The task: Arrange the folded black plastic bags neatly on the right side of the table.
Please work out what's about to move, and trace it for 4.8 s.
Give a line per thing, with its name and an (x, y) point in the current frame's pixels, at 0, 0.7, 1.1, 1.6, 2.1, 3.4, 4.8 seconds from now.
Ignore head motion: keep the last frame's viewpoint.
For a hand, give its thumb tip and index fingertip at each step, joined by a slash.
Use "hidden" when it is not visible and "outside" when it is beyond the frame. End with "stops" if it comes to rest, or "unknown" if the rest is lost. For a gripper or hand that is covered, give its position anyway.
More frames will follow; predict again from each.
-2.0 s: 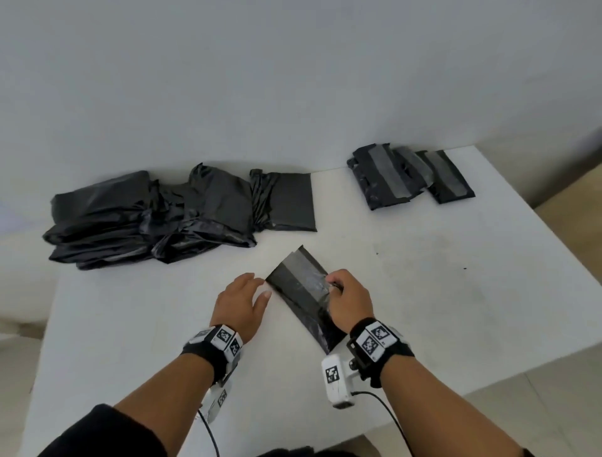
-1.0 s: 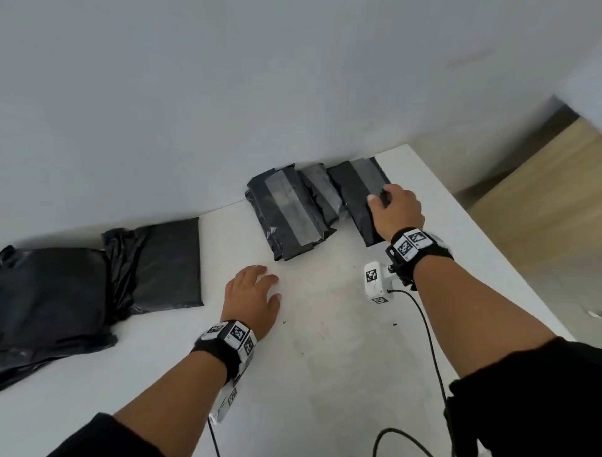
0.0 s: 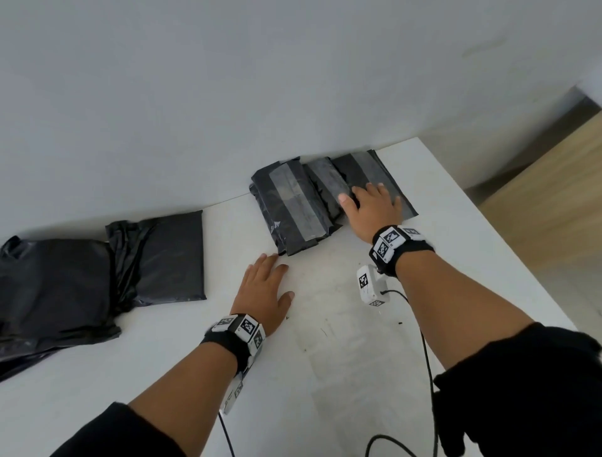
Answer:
flat black plastic bag: (158, 260) (163, 262) (185, 322) (125, 442) outside (63, 435) outside
left hand: (291, 289)/(285, 264) (170, 305)/(170, 272) (190, 375)/(192, 344) outside outside outside outside
right hand: (343, 196)/(355, 190) (245, 303)/(242, 296) (233, 345)/(232, 332) outside/(189, 398) outside/(155, 428) outside/(78, 451) outside

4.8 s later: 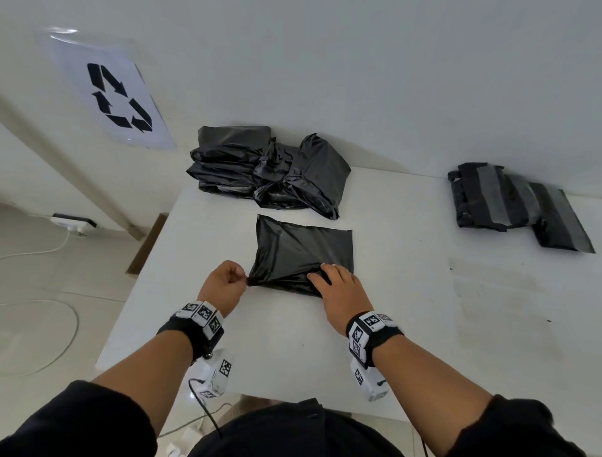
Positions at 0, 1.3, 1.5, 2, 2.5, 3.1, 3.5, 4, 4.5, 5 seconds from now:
flat black plastic bag: (301, 256) (307, 301) (314, 300) (327, 298) (330, 299) (331, 295) (324, 293) (311, 294) (310, 287) (314, 279)
left hand: (244, 284)/(245, 277) (277, 279)/(288, 268) (288, 296)/(300, 272) (302, 291)/(300, 267) (319, 293)/(323, 260) (322, 288)/(327, 251) (318, 289)/(319, 256) (308, 297)/(312, 271) (294, 289)/(287, 275) (285, 273)/(269, 258)
right hand: (331, 299)/(311, 275) (329, 289)/(312, 266) (337, 277)/(340, 255) (392, 283)/(384, 271) (375, 287)/(371, 273) (393, 278)/(388, 275) (371, 291)/(381, 257) (362, 284)/(359, 272) (337, 274)/(329, 268) (333, 279)/(323, 259)

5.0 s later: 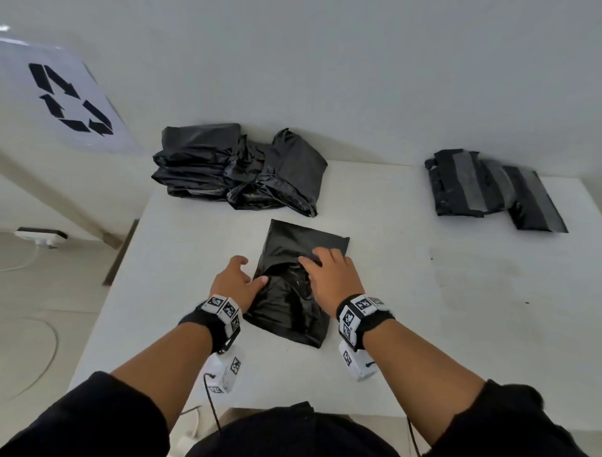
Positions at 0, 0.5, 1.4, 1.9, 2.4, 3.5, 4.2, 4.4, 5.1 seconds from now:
flat black plastic bag: (295, 281) (296, 281) (301, 274) (293, 286) (287, 295) (286, 286) (288, 289) (287, 289) (291, 285)
left hand: (265, 277)/(247, 263) (251, 294)/(245, 286) (256, 320)/(248, 295) (228, 293)/(241, 284) (214, 287)/(224, 277) (252, 293)/(256, 283) (281, 296)/(284, 274) (283, 294)/(285, 270) (289, 281)/(287, 265)
right hand: (314, 279)/(303, 259) (304, 289)/(298, 270) (296, 299)/(298, 284) (287, 286)/(287, 268) (280, 285)/(275, 259) (316, 290)/(333, 261) (336, 341)/(330, 312) (327, 333)/(335, 302) (348, 314)/(346, 295)

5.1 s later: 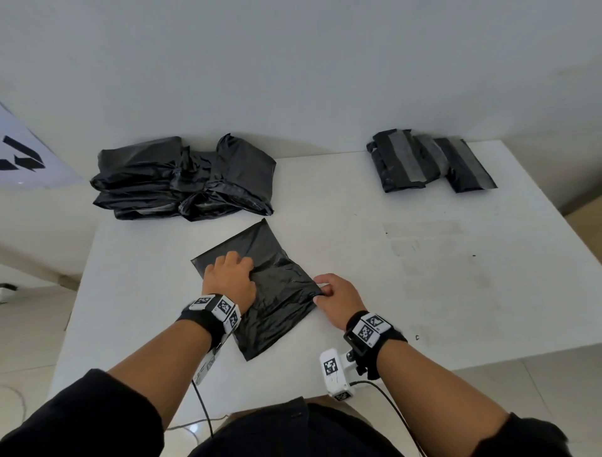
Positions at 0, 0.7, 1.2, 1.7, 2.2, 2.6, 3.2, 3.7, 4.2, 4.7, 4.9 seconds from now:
flat black plastic bag: (258, 284) (258, 283) (258, 284) (258, 289) (257, 290) (259, 291) (262, 299) (260, 268) (258, 272) (261, 278) (260, 278)
left hand: (254, 280)/(250, 265) (259, 279)/(260, 258) (260, 281)/(259, 260) (259, 283)/(260, 260) (260, 283)/(261, 261) (260, 285)/(261, 262) (242, 305)/(235, 302) (241, 301)/(240, 267) (241, 340)/(239, 283) (222, 344)/(229, 329) (225, 332)/(232, 323)
right hand: (317, 299)/(312, 282) (315, 294)/(314, 287) (322, 293)/(321, 293) (331, 322)/(330, 320) (309, 311)/(312, 308) (321, 306)/(327, 315) (289, 283)/(282, 283) (285, 277)/(271, 264) (291, 298)/(288, 272) (292, 333)/(288, 296) (294, 329)/(290, 297)

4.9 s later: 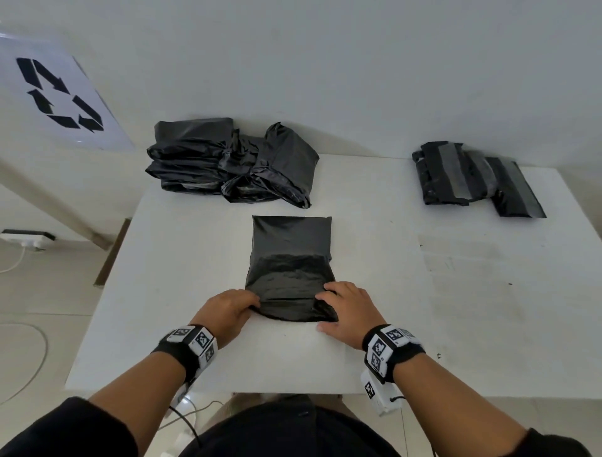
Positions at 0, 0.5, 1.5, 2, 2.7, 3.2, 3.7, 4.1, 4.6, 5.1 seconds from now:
flat black plastic bag: (291, 269) (291, 270) (290, 264) (291, 266) (296, 276) (297, 283) (300, 276) (297, 266) stops
left hand: (250, 314)/(258, 307) (248, 325)/(256, 318) (251, 317)/(255, 306) (253, 319)/(249, 307) (256, 270)/(253, 275) (247, 267)/(244, 284) (288, 297)/(294, 284) (289, 289)/(287, 261) (279, 286)/(263, 257) (274, 291)/(252, 258)
right hand: (317, 324)/(317, 292) (326, 318)/(322, 316) (326, 289)/(333, 292) (328, 302)/(323, 301) (340, 277)/(340, 277) (343, 275)/(341, 284) (348, 266)/(345, 273) (294, 293)/(293, 268) (318, 289)/(336, 261) (318, 291)/(341, 259)

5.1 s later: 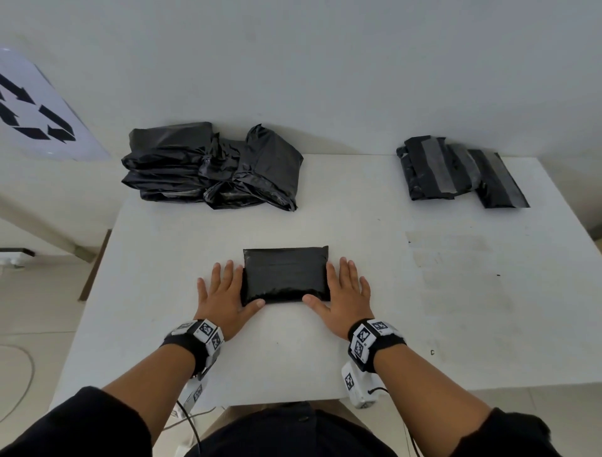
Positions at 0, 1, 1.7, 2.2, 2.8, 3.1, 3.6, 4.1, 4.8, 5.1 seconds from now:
left hand: (263, 299)/(240, 265) (365, 335)/(380, 320) (370, 330)/(385, 310) (368, 330)/(385, 311) (370, 336)/(383, 312) (369, 336)/(383, 312) (368, 336)/(382, 312) (369, 338)/(383, 313) (369, 338)/(381, 314) (375, 338)/(384, 314)
right hand: (308, 296)/(330, 261) (427, 354)/(433, 346) (431, 345)/(431, 338) (433, 346)/(430, 345) (428, 349)/(430, 338) (438, 345)/(430, 345) (438, 351)/(430, 347) (416, 347)/(422, 345) (426, 347)/(422, 353) (416, 354)/(416, 361)

